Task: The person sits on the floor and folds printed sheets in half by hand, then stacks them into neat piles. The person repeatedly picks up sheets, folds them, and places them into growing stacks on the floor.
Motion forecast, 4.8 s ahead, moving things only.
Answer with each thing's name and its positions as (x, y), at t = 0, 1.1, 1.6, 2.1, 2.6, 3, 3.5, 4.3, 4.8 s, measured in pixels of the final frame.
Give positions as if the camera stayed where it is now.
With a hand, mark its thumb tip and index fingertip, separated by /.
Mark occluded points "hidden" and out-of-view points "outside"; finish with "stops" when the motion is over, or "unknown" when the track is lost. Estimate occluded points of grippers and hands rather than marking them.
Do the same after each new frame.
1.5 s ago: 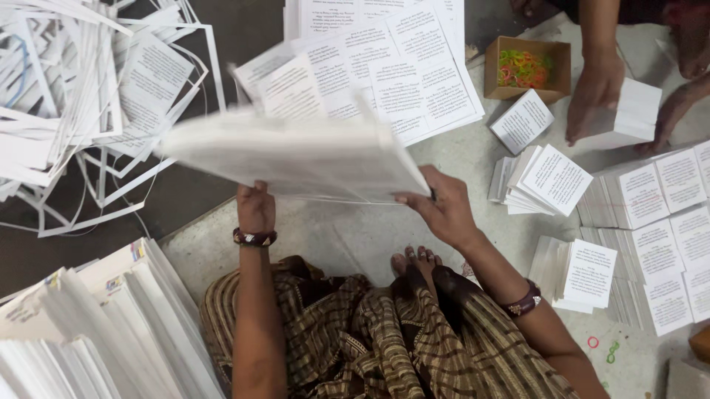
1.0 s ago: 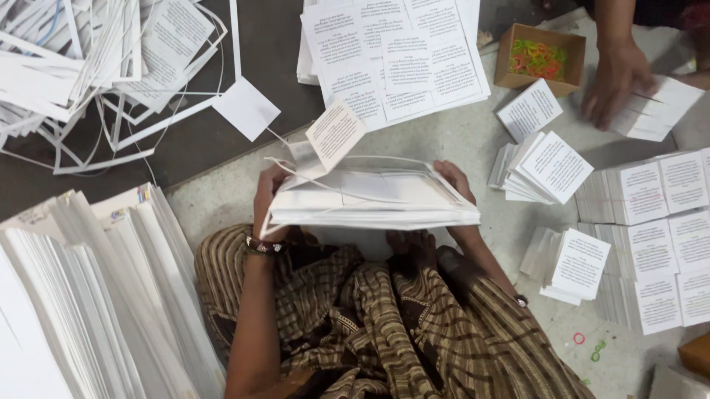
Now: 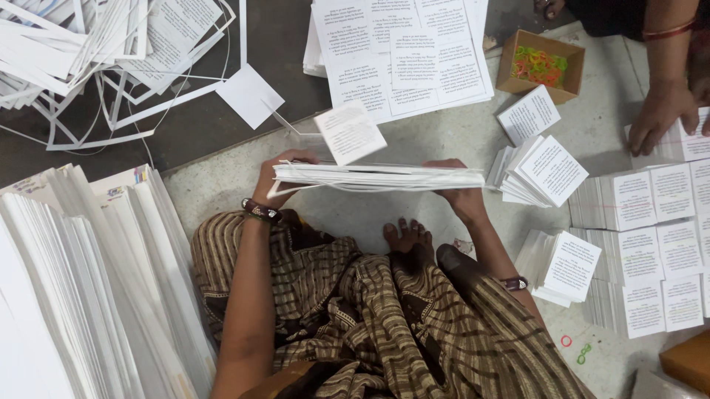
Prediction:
stack of large die-cut printed sheets: (377, 177) (380, 189) (373, 195) (382, 191) (372, 180) (377, 181) (376, 182) (374, 189) (372, 187)
bundle of printed cards: hidden hidden (333, 203) (342, 209) (340, 194) (344, 201) (347, 205) (342, 213) (349, 201)
single printed card: (349, 132) (282, 166) stops
left hand: (321, 178)/(316, 150) (339, 197)/(346, 177) (331, 195)/(341, 182) (333, 220)/(353, 198) (335, 196)/(346, 181) (335, 198)/(353, 179) (341, 194)/(354, 172) (329, 197)/(346, 176) (331, 151)/(340, 158)
right hand: (428, 184)/(430, 166) (433, 171)/(436, 164) (421, 179)/(433, 179) (392, 130)/(388, 145) (363, 148)/(357, 140) (366, 129)/(353, 139) (358, 118)/(380, 144) (359, 127)/(370, 145) (342, 174)/(343, 154)

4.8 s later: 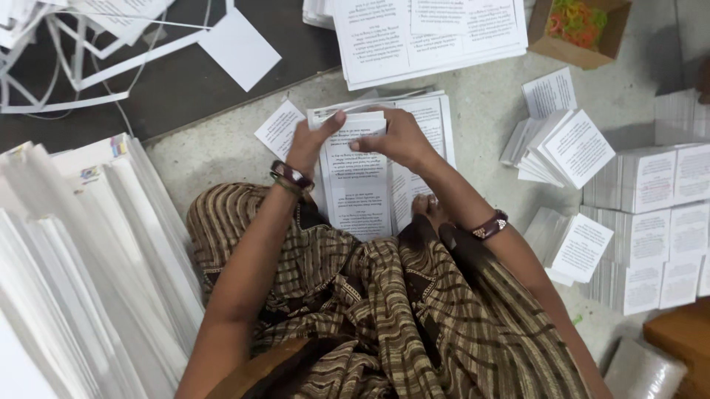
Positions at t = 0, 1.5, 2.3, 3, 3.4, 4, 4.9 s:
bundle of printed cards: (357, 175) (364, 177) (353, 201) (361, 173) (359, 188) (393, 201) (408, 189)
left hand: (338, 119)/(346, 125) (306, 118)/(298, 123) (329, 138)/(333, 138) (358, 192)/(346, 169) (360, 199)/(351, 177) (332, 166)/(343, 168) (330, 148)/(324, 145)
right hand: (352, 147)/(352, 123) (360, 146)/(364, 126) (356, 209)/(360, 190) (354, 149)/(362, 124) (343, 166)/(351, 141) (407, 188)/(409, 178) (454, 170)/(463, 164)

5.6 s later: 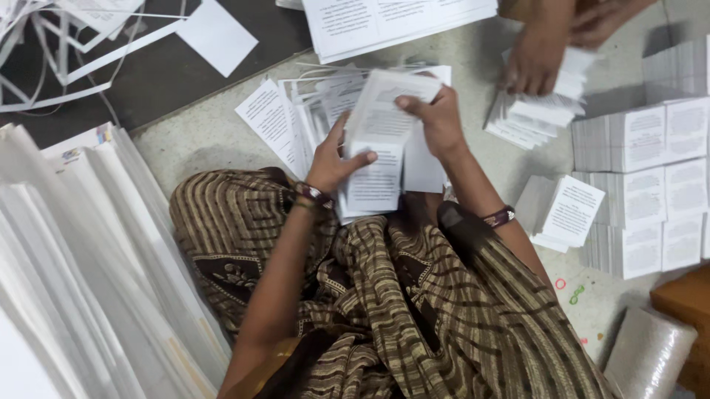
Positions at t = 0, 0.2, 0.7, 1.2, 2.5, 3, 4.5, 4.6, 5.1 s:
stack of large die-cut printed sheets: (377, 135) (377, 135) (377, 135) (377, 135) (390, 127) (391, 121) stops
bundle of printed cards: (379, 142) (367, 147) (351, 158) (342, 158) (310, 260) (282, 109) (377, 180) (354, 162) (413, 105)
left hand: (372, 156)/(349, 116) (362, 150)/(363, 134) (349, 163)/(352, 142) (343, 163)/(345, 143) (309, 193)/(309, 175) (294, 129)/(291, 105) (364, 160)/(354, 135) (334, 136)/(325, 114) (386, 113)/(384, 96)
right hand: (399, 100)/(401, 85) (382, 105)/(381, 99) (394, 123)/(374, 109) (368, 111)/(348, 103) (324, 88)/(343, 101) (334, 153)/(330, 126) (382, 172)/(373, 153) (378, 174)/(374, 150) (447, 126)/(454, 106)

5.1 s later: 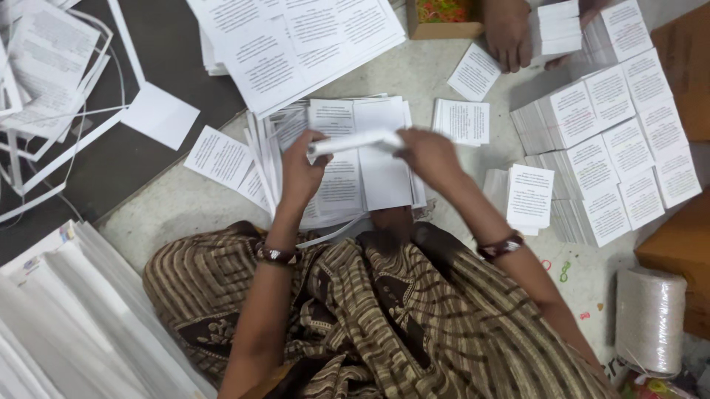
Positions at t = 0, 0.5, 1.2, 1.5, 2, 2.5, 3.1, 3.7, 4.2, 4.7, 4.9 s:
bundle of printed cards: (355, 142) (368, 139) (360, 154) (361, 163) (321, 176) (350, 178) (353, 158) (450, 120) (462, 117) (457, 106) (457, 106)
left hand: (332, 155)/(325, 141) (338, 155)/(320, 127) (334, 166)/(333, 154) (374, 183)/(340, 155) (297, 179)/(302, 156) (346, 174)/(340, 155) (343, 181)/(317, 139) (322, 168)/(308, 147) (311, 179)/(303, 166) (332, 159)/(310, 152) (342, 155)/(327, 154)
right hand: (392, 153)/(392, 133) (392, 161)/(414, 126) (387, 163)/(384, 136) (367, 180)/(372, 145) (414, 166)/(397, 149) (358, 170)/(376, 126) (362, 182)/(381, 135) (463, 132)/(473, 120) (461, 103)/(437, 105) (395, 163)/(405, 140) (384, 171)/(398, 141)

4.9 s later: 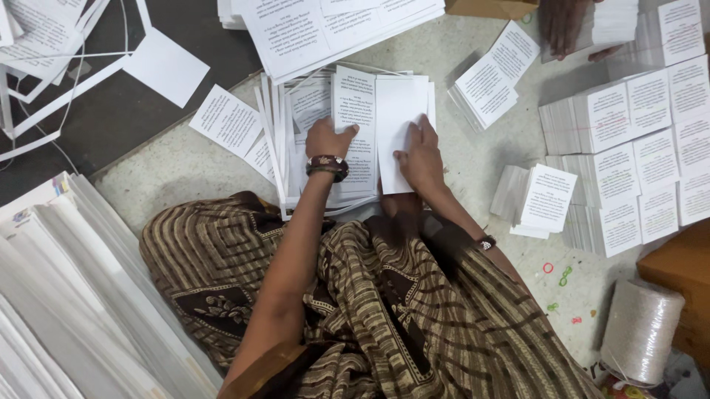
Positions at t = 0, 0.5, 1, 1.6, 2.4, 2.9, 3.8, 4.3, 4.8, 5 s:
bundle of printed cards: (354, 127) (381, 118) (364, 124) (530, 166) (369, 159) (343, 156) (345, 151) (352, 197) (359, 192) (338, 185)
left hand: (355, 131)/(339, 128) (394, 122)/(372, 123) (376, 120)/(354, 99) (458, 168)/(450, 145) (343, 170)/(333, 154) (324, 158)/(311, 122) (362, 158)/(334, 127) (324, 186)/(328, 164) (323, 199)/(329, 174) (319, 182)/(321, 163)
right hand: (396, 153)/(415, 122) (389, 142)/(403, 105) (374, 153)/(382, 112) (367, 162)/(369, 118) (408, 124)/(408, 106) (404, 157)/(420, 121) (383, 156)/(389, 129) (428, 183)/(418, 164) (432, 191)/(421, 170) (418, 175)/(410, 158)

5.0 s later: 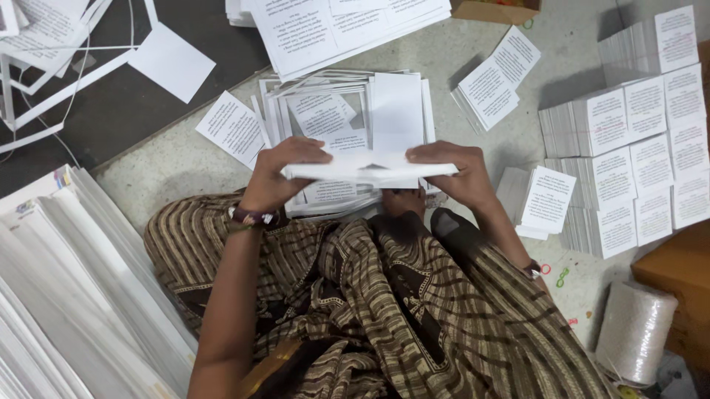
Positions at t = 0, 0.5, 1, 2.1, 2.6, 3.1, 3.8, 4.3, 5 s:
bundle of printed cards: (372, 170) (369, 162) (370, 163) (325, 134) (375, 155) (335, 144) (335, 152) (336, 151) (339, 147)
left hand: (325, 179)/(328, 160) (351, 162)/(365, 137) (359, 179)/(361, 173) (318, 127)/(313, 110) (337, 143)/(334, 125) (320, 161)/(327, 133) (331, 165)/(311, 129) (325, 164)/(319, 145) (329, 162)/(320, 146)
right hand: (421, 174)/(414, 157) (402, 172)/(380, 138) (385, 178)/(381, 171) (526, 175)/(519, 168) (407, 172)/(395, 166) (346, 154)/(335, 121) (346, 168)/(366, 118) (365, 143)/(360, 133) (391, 129)/(385, 126)

